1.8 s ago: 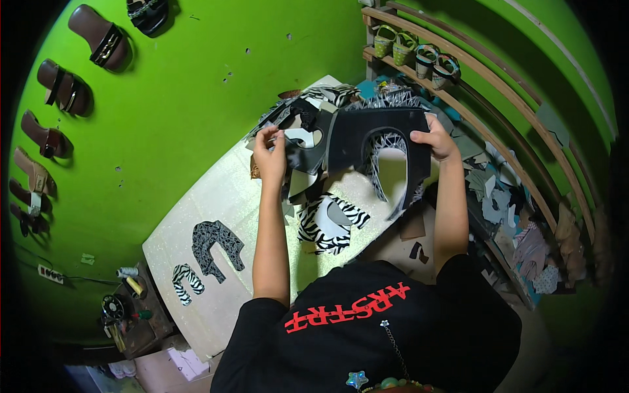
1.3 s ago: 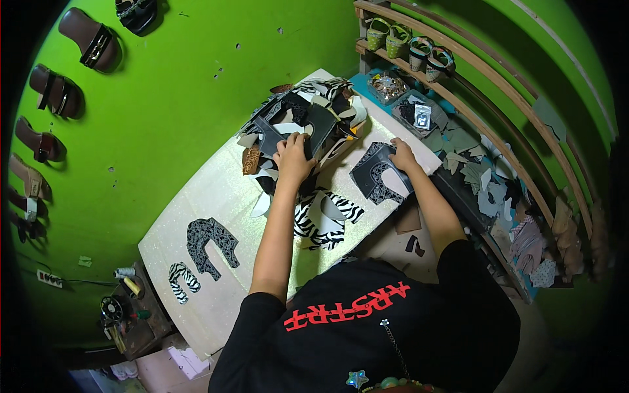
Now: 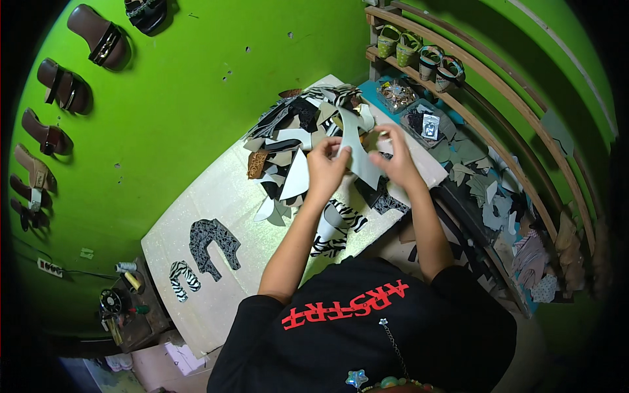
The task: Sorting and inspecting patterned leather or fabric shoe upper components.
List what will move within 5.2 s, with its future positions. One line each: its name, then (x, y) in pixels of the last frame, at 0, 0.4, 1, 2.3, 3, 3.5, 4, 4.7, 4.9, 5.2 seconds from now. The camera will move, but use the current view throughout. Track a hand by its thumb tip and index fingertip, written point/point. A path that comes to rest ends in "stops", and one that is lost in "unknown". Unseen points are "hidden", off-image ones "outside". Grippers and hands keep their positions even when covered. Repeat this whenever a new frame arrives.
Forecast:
black U-shaped upper with pale backing: (352, 140) (405, 166) (375, 177) (370, 178) (216, 260) (208, 237) (210, 235) (198, 250) stops
black half-round piece with pale backing: hidden hidden (284, 175) (298, 236) (218, 295) (208, 275) (216, 268) (192, 272) (195, 247) (193, 238)
left hand: (349, 149)/(344, 143) (339, 164)/(332, 152) (273, 169)/(271, 166) (293, 221)/(302, 222) (213, 273)/(214, 273) (200, 261)/(202, 262) (205, 255)/(206, 259) (175, 255)/(183, 256) (182, 251)/(196, 250) (194, 250)/(194, 248)
right hand: (369, 158)/(379, 127) (405, 170)/(401, 155) (395, 164)/(401, 148) (380, 177)/(375, 169) (230, 254)/(221, 244) (224, 226)/(227, 221) (229, 226)/(233, 220) (199, 267)/(202, 265) (208, 239)/(210, 236) (206, 234)/(207, 228)

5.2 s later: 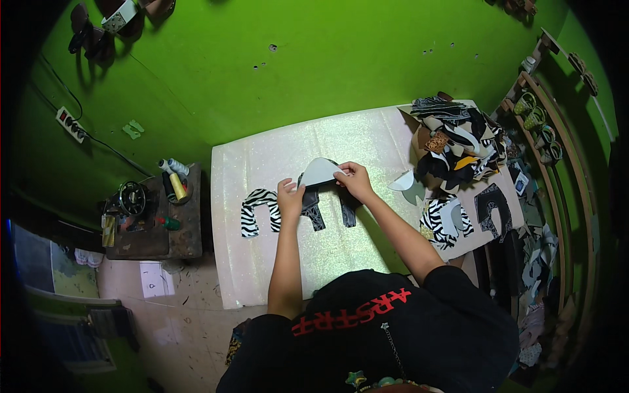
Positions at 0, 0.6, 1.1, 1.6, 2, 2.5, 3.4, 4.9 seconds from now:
black U-shaped upper with pale backing: (329, 189) (329, 189) (329, 189) (329, 189) (342, 188) (325, 188) (328, 185) (328, 185)
left hand: (304, 185)/(301, 183) (313, 185)/(313, 181) (311, 187)/(305, 181) (309, 187)/(298, 182) (325, 205)/(318, 193) (358, 197)/(345, 181) (402, 174)/(389, 159) (429, 122)/(430, 111)
right hand: (335, 175)/(336, 169) (335, 178)/(338, 168) (338, 178)/(343, 168) (337, 180)/(353, 166) (360, 188)/(363, 174) (426, 149)/(429, 135) (449, 115)/(446, 104) (442, 106)/(439, 103)

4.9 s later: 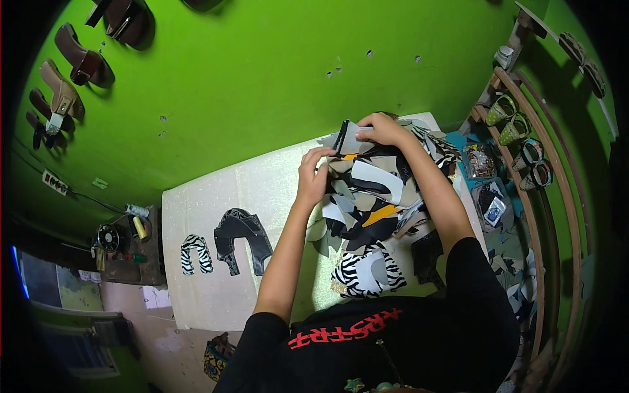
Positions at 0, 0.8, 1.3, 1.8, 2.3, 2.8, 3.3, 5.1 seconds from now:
black and patterned U-shaped uppers bundle: (426, 251) (426, 251) (426, 251) (426, 251) (435, 241) (433, 240) (432, 238) (435, 233)
bundle of dark grey-backed cut pieces: (352, 139) (353, 141) (356, 146) (366, 146) stops
grey patterned half-round piece: hidden (357, 164) (359, 189) (354, 184) (353, 181) (357, 180) (358, 175) (350, 184)
left hand: (329, 168)/(331, 153) (355, 180)/(357, 174) (354, 218)/(356, 213) (365, 216)/(357, 196) (364, 214)/(359, 198) (359, 213)/(360, 194) (361, 211)/(362, 198) (404, 251)/(404, 249)
right hand: (358, 138)/(359, 133) (376, 145)/(370, 138) (374, 158)/(371, 147) (425, 235)/(424, 232) (442, 249)/(460, 238) (449, 243)/(456, 238) (450, 247)/(460, 237) (482, 226)/(486, 223)

